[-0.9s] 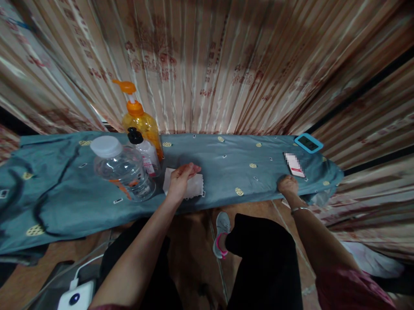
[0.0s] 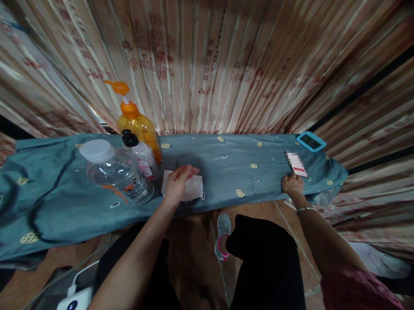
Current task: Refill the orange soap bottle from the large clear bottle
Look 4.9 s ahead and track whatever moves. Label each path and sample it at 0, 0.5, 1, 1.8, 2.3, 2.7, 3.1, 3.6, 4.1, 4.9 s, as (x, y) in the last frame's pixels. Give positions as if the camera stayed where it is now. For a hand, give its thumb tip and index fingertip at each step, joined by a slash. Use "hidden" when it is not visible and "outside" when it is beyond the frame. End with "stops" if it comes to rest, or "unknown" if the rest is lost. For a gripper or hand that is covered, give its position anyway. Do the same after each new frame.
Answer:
white paper tissue: (186, 186) (186, 186) (186, 186) (183, 184) (194, 188) (202, 188) (201, 184) (209, 186) (202, 185) (196, 190)
large clear bottle: (122, 177) (122, 177) (122, 177) (122, 177) (122, 177) (122, 177) (122, 177) (122, 177) (122, 177) (145, 176)
white bottle cap: (96, 151) (96, 151) (96, 151) (96, 151) (96, 151) (96, 151) (96, 151) (96, 151) (96, 151) (136, 153)
left hand: (193, 165)/(195, 170) (195, 164)/(197, 171) (197, 171)/(199, 173) (189, 168)/(188, 158) (188, 174)/(190, 163) (194, 179)/(198, 172) (194, 172)/(193, 168) (197, 172)/(193, 172) (192, 176)/(181, 157) unknown
right hand: (285, 177)/(291, 175) (285, 175)/(290, 173) (254, 179)/(254, 174) (183, 179)/(183, 174) (198, 181)/(198, 178) (205, 178)/(205, 174) (207, 178)/(208, 175) (215, 168)/(214, 169) (214, 173)/(216, 164) (207, 177)/(209, 168)

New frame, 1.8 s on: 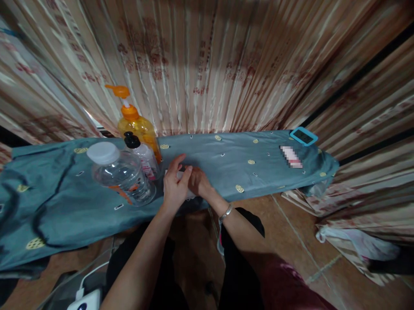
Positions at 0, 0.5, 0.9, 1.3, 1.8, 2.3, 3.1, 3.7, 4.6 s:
white paper tissue: (185, 183) (196, 185) (204, 185) (203, 180) (211, 182) (203, 182) (199, 187) stops
large clear bottle: (125, 177) (125, 177) (125, 177) (125, 177) (125, 177) (125, 177) (148, 176) (161, 175) (159, 176)
white bottle cap: (103, 153) (103, 153) (103, 153) (103, 153) (103, 153) (103, 153) (139, 154) (157, 155) (143, 155)
left hand: (191, 166)/(188, 157) (189, 172)/(191, 161) (195, 177)/(198, 170) (195, 170)/(194, 166) (198, 170)/(194, 170) (193, 174)/(182, 155) unknown
right hand: (184, 178)/(184, 173) (199, 179)/(199, 176) (206, 176)/(205, 172) (208, 175)/(209, 172) (214, 166)/(214, 167) (214, 170)/(216, 162) (208, 174)/(209, 166) (199, 171)/(197, 166) (135, 153)/(128, 152)

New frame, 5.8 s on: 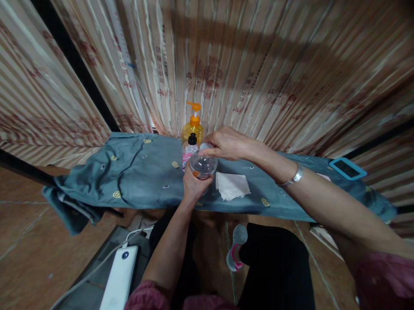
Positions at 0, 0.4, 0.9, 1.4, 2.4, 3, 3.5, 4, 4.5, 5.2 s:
white bottle cap: (206, 147) (201, 145) (211, 137) (254, 189) hidden hidden (266, 194) stops
orange soap bottle: (193, 133) (193, 133) (193, 133) (193, 133) (193, 133) (208, 134) (238, 161) (240, 166) (239, 165) (240, 168)
orange pump dispenser: (195, 114) (195, 114) (195, 114) (195, 114) (195, 114) (218, 110) (255, 130) (257, 143) stops
left hand: (211, 176)/(195, 158) (207, 174)/(190, 157) (207, 174)/(190, 158) (206, 173)/(191, 160) (206, 173)/(189, 159) (207, 174)/(188, 157) (208, 173)/(180, 153) (250, 180)/(229, 151) (248, 176)/(231, 152) (248, 177)/(231, 154)
right hand: (199, 155)/(211, 150) (197, 156)/(200, 144) (212, 149)/(208, 139) (249, 190)/(254, 186) (208, 131)/(215, 118) (207, 120)/(210, 118) (243, 140)/(245, 138) (245, 156)/(247, 149) (247, 156)/(242, 149) (245, 156)/(251, 145)

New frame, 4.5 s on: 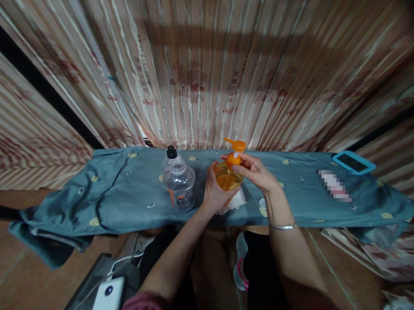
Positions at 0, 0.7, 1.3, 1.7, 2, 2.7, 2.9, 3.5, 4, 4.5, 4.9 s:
orange pump dispenser: (236, 154) (239, 156) (238, 157) (238, 156) (239, 157) (242, 158) (243, 159) (272, 145) (274, 145) (317, 156) hidden
left hand: (239, 188)/(217, 162) (240, 189)/(219, 164) (240, 190)/(219, 166) (241, 191)/(219, 166) (240, 191)/(219, 166) (238, 199)/(212, 166) (237, 199)/(212, 168) (237, 198)/(213, 169) (238, 196)/(216, 168) stops
right hand: (230, 169)/(225, 160) (230, 167)/(237, 154) (231, 170)/(231, 153) (232, 171)/(230, 157) (227, 171)/(236, 158) (234, 173)/(233, 160) (228, 173)/(234, 158) (254, 162)/(258, 146) (257, 158)/(259, 143) (297, 160)/(302, 146) unknown

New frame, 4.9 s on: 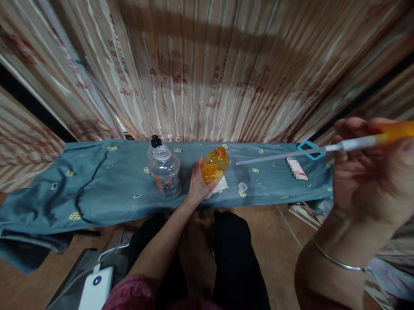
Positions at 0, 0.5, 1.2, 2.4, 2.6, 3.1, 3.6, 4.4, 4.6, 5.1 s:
large clear bottle: (166, 173) (166, 173) (166, 173) (166, 173) (166, 173) (166, 173) (169, 173) (239, 191) (246, 189) (256, 183)
orange pump dispenser: (385, 136) (282, 178) (254, 170) (257, 172) stops
left hand: (219, 181)/(203, 158) (220, 179)/(203, 157) (219, 179)/(203, 157) (218, 178)/(205, 158) (219, 180)/(204, 158) (182, 186)/(146, 169) (181, 181)/(161, 169) (262, 204)/(243, 176) (253, 194)/(242, 166) (223, 170)/(209, 149)
right hand: (396, 135)/(376, 124) (274, 178)/(275, 181) (252, 173)/(259, 171) (229, 175)/(235, 167) (230, 184)/(237, 176) (227, 196)/(231, 187) (222, 198)/(223, 189) (261, 212)/(237, 202) (263, 212)/(240, 199) (272, 204)/(248, 192)

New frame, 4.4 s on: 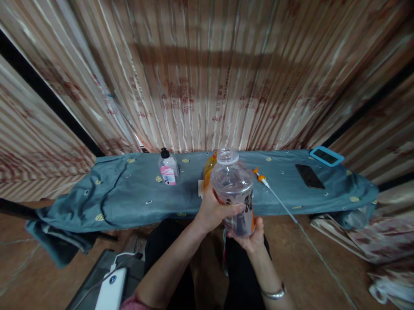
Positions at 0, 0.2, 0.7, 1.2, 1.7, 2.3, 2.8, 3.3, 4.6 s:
large clear bottle: (235, 195) (241, 193) (257, 189) (247, 192) (243, 194) (249, 198) (257, 202) (258, 203) (254, 206)
orange soap bottle: (210, 171) (210, 171) (217, 171) (214, 168) (213, 169) (217, 170) stops
left hand: (249, 204)/(237, 181) (241, 196)/(236, 172) (224, 177)/(211, 158) (220, 174)/(210, 162) (220, 176)/(210, 163) (223, 179)/(213, 164) stops
right hand: (258, 216)/(236, 207) (261, 216)/(240, 204) (271, 209)/(251, 198) (264, 210)/(253, 200) (260, 211)/(249, 203) (266, 215)/(257, 207) (276, 221)/(268, 210) (277, 225)/(272, 217) (268, 243)/(263, 223)

